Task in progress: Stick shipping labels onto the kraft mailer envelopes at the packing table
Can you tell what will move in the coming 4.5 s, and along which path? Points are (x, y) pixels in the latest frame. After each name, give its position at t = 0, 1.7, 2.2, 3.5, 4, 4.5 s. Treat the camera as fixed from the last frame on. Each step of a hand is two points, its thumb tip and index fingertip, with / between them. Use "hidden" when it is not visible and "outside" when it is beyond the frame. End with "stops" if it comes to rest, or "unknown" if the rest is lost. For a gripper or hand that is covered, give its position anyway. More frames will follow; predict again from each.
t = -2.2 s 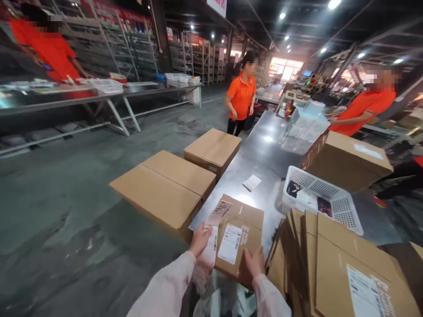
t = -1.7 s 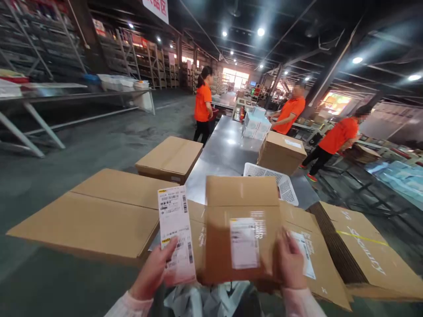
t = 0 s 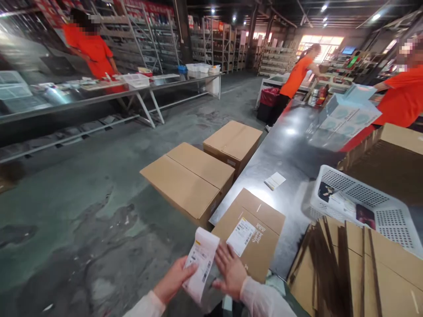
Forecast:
strip of white shipping labels: (200, 263) (269, 315) (242, 296) hidden (231, 230) (246, 260)
flat kraft cardboard mailer: hidden (249, 231) (249, 231) (249, 231) (255, 238) outside
left hand: (200, 264)/(205, 265) outside/(261, 284) (248, 287)/(242, 279) unknown

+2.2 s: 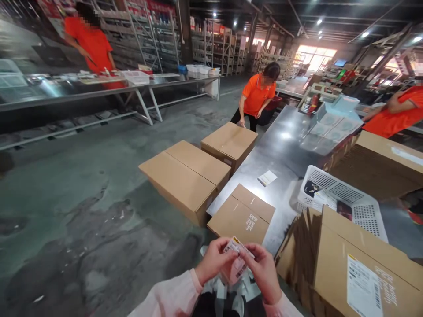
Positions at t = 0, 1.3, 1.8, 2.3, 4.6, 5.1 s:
strip of white shipping labels: (235, 260) hidden (226, 217) (239, 232) (233, 221) (227, 251)
flat kraft cardboard mailer: (242, 219) (242, 219) (247, 224) (382, 303) hidden hidden
flat kraft cardboard mailer: hidden hidden hidden (261, 232) hidden (357, 264)
right hand: (240, 250)/(240, 248) (225, 223)/(231, 211) (256, 241)/(264, 240) (410, 316)/outside unknown

